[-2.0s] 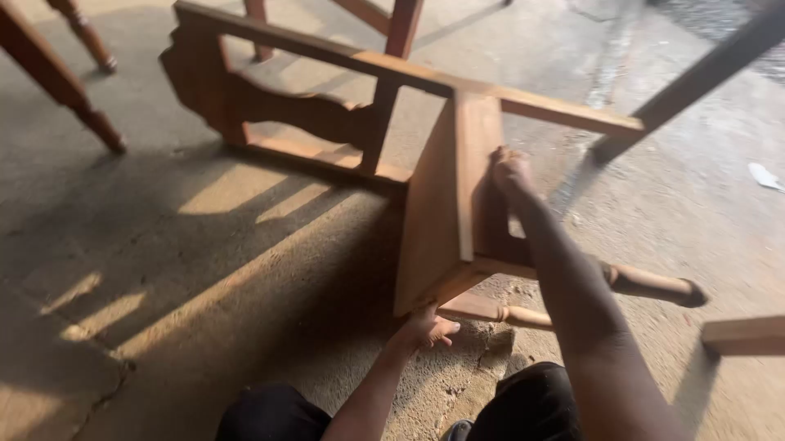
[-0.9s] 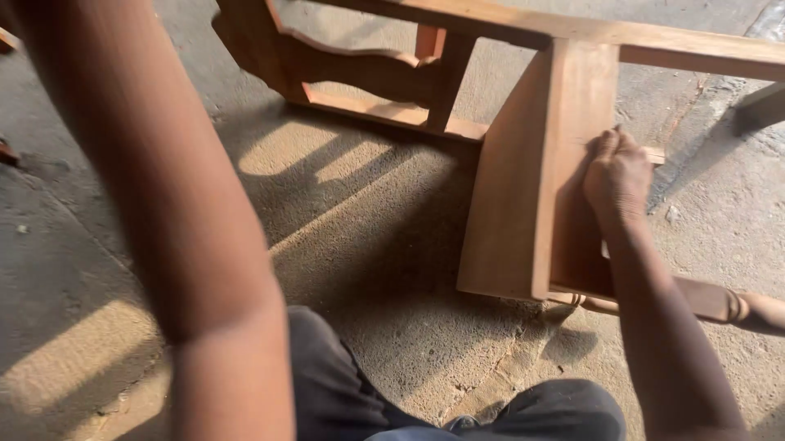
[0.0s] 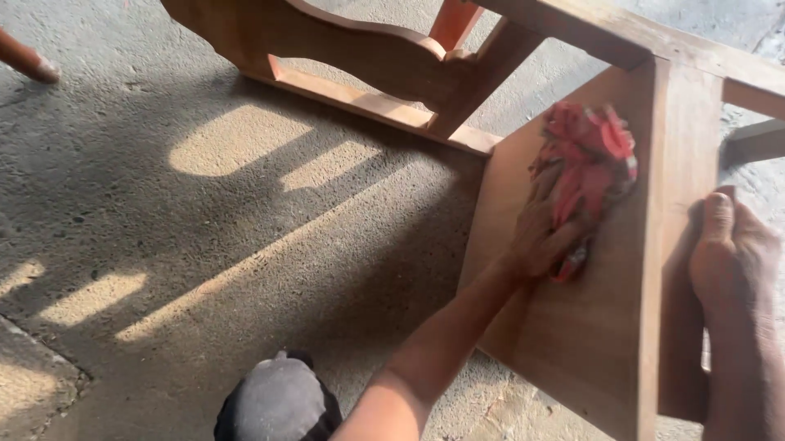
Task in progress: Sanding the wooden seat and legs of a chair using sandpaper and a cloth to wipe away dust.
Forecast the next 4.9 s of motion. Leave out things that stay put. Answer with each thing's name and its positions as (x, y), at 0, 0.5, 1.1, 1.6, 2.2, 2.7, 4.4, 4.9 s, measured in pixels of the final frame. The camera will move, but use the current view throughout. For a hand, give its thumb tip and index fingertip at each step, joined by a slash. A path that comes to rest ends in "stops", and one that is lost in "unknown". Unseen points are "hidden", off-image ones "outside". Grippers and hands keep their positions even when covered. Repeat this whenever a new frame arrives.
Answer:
unvarnished wooden chair: (638, 227) (638, 202) (626, 214) (621, 223) (642, 235) stops
red patterned cloth: (584, 172) (526, 121) (465, 144) (467, 169) (708, 383) (319, 402) outside outside
small piece of sandpaper: (724, 196) (725, 186) (720, 189) (727, 187) outside (741, 435) hidden hidden
left hand: (579, 220)/(572, 174) (527, 146)/(535, 121) (486, 119)/(477, 125) (499, 172)/(497, 162) (657, 358)/(687, 291) (336, 297)/(326, 279) outside outside
right hand: (720, 189)/(703, 203) (720, 186)/(710, 194) (718, 192)/(703, 204) (723, 193)/(703, 197) outside outside/(719, 435) unknown

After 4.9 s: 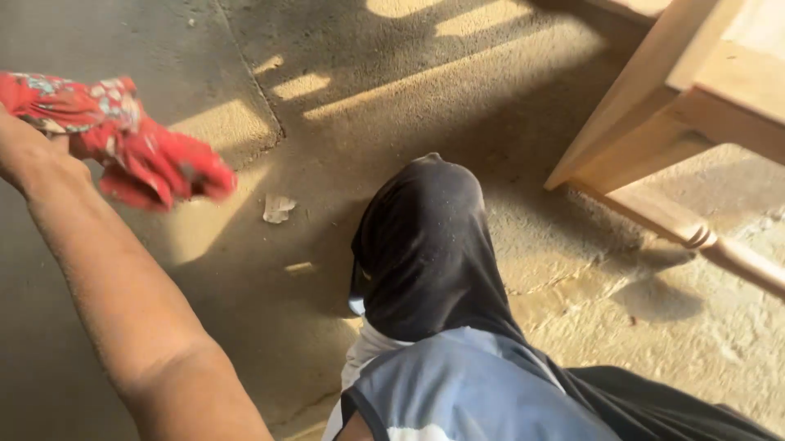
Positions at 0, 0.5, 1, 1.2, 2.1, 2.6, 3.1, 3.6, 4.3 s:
unvarnished wooden chair: (693, 98) (661, 75) outside outside outside outside outside outside outside
red patterned cloth: (116, 135) outside (210, 204) (336, 21) outside stops
left hand: outside/(12, 91) outside (69, 180)/(93, 185) outside (754, 7)/outside (715, 35)/(709, 11) (737, 72)/(751, 15) (742, 66)/(755, 20) (730, 62)/(752, 19)

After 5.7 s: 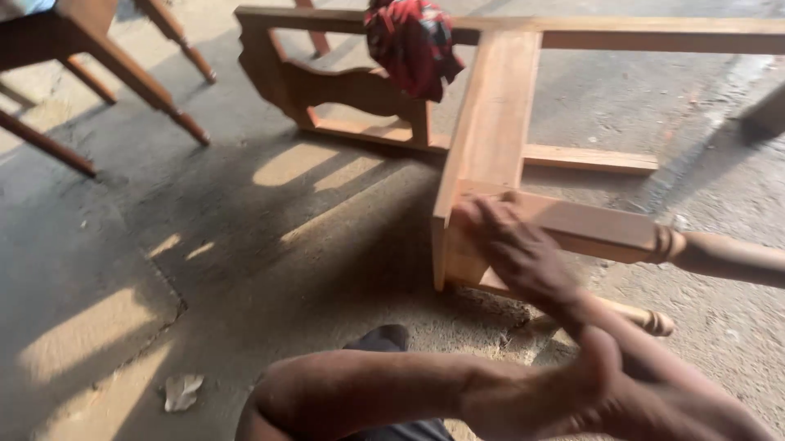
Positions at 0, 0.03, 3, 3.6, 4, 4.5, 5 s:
unvarnished wooden chair: (488, 129) (488, 129) (488, 129) (496, 135) (501, 130) stops
small piece of sandpaper: (478, 208) (496, 213) (635, 231) (691, 279) (665, 237) (637, 220) (667, 232)
left hand: (480, 328)/(522, 333) (480, 334)/(520, 338) (448, 307)/(396, 217) (468, 172)/(450, 130) (474, 170)/(455, 131) (475, 174)/(456, 135) (472, 166)/(455, 128)
right hand: (496, 237)/(462, 221) (513, 244)/(487, 224) (632, 251)/(618, 229) (688, 295)/(697, 277) (666, 239)/(669, 224) (639, 223)/(636, 251) (662, 246)/(667, 226)

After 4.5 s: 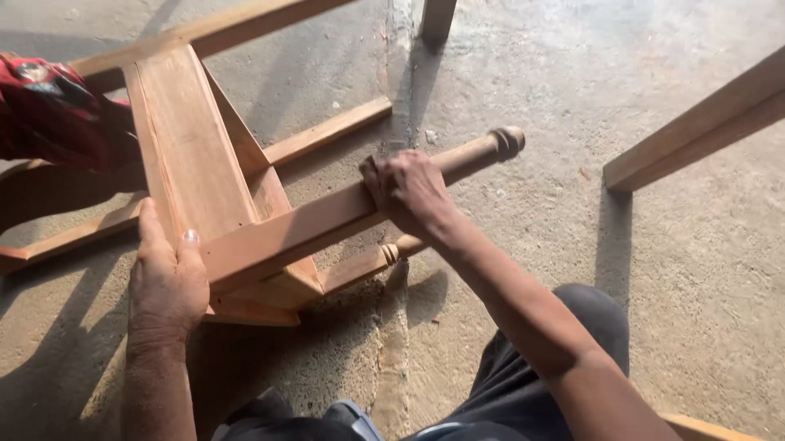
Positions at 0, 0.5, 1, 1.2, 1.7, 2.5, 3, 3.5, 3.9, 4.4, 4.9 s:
unvarnished wooden chair: (190, 165) (178, 163) (177, 164) (177, 169) (188, 165) (207, 166) (208, 163) (209, 165) (207, 164) (200, 169) (191, 172)
small piece of sandpaper: (373, 172) (378, 183) (367, 165) (395, 208) (416, 167) (413, 175) (455, 154) (463, 153) (445, 150) (470, 178) (420, 171)
right hand: (374, 175)/(391, 194) (380, 198)/(377, 177) (364, 167)/(364, 158) (409, 219)/(398, 203) (422, 178)/(401, 160) (423, 186)/(404, 173) (459, 181)/(446, 156) (469, 172)/(460, 153) (461, 161)/(447, 152) (471, 199)/(462, 191) (426, 185)/(414, 169)

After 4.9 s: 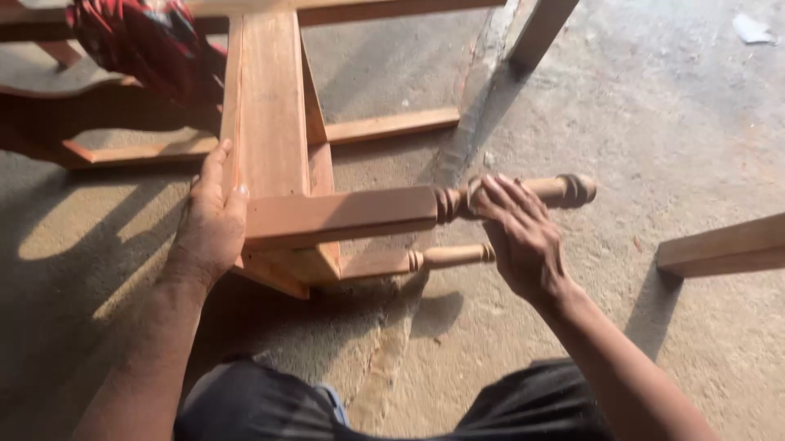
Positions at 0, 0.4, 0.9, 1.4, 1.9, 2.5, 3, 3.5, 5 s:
unvarnished wooden chair: (272, 129) (267, 130) (260, 125) (265, 129) (263, 131) (276, 130) (269, 118) (270, 121) (279, 57)
small piece of sandpaper: (481, 194) (462, 193) (451, 175) (461, 185) (477, 170) (340, 188) (317, 169) (350, 170) (447, 155)
left hand: (236, 182)/(219, 137) (238, 185)/(223, 140) (232, 178)/(220, 136) (239, 182)/(219, 137) (238, 164)/(202, 135) (254, 140)/(234, 193) (252, 128)/(240, 181) (254, 135)/(241, 190) (348, 112)/(301, 77)
right hand: (482, 208)/(475, 189) (459, 210)/(458, 197) (450, 171)/(450, 173) (456, 197)/(453, 181) (484, 187)/(477, 169) (343, 188)/(341, 196) (341, 193)/(312, 169) (386, 185)/(353, 171) (457, 165)/(451, 168)

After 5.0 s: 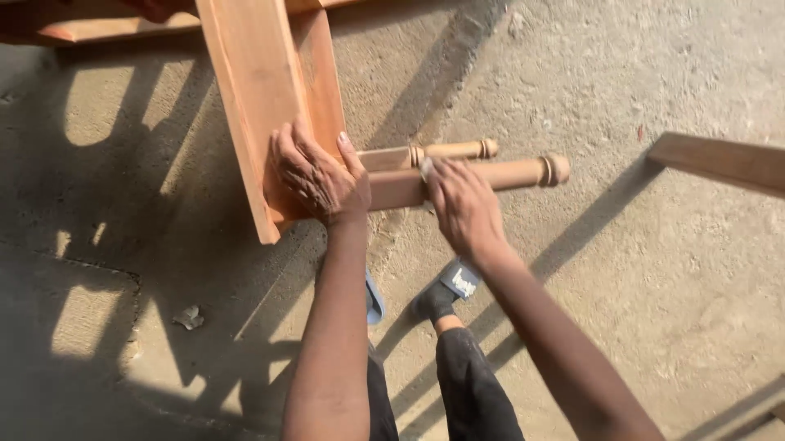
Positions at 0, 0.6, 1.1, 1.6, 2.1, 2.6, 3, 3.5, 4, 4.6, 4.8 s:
unvarnished wooden chair: (267, 92) (258, 73) (264, 73) (260, 82) (259, 79) (257, 82) (261, 76) (263, 82) (263, 85) (260, 87) (258, 92)
small piece of sandpaper: (428, 170) (430, 163) (424, 158) (463, 179) (436, 173) (431, 179) (434, 168) (449, 168) (480, 162) (437, 164) (435, 166)
right hand: (433, 190)/(431, 178) (425, 177)/(425, 167) (425, 175)/(428, 170) (457, 202)/(455, 177) (439, 179)/(442, 168) (437, 178)/(440, 162) (446, 185)/(440, 163) (471, 187)/(455, 168) (488, 191)/(478, 165) (442, 176)/(448, 167) (443, 172)/(443, 157)

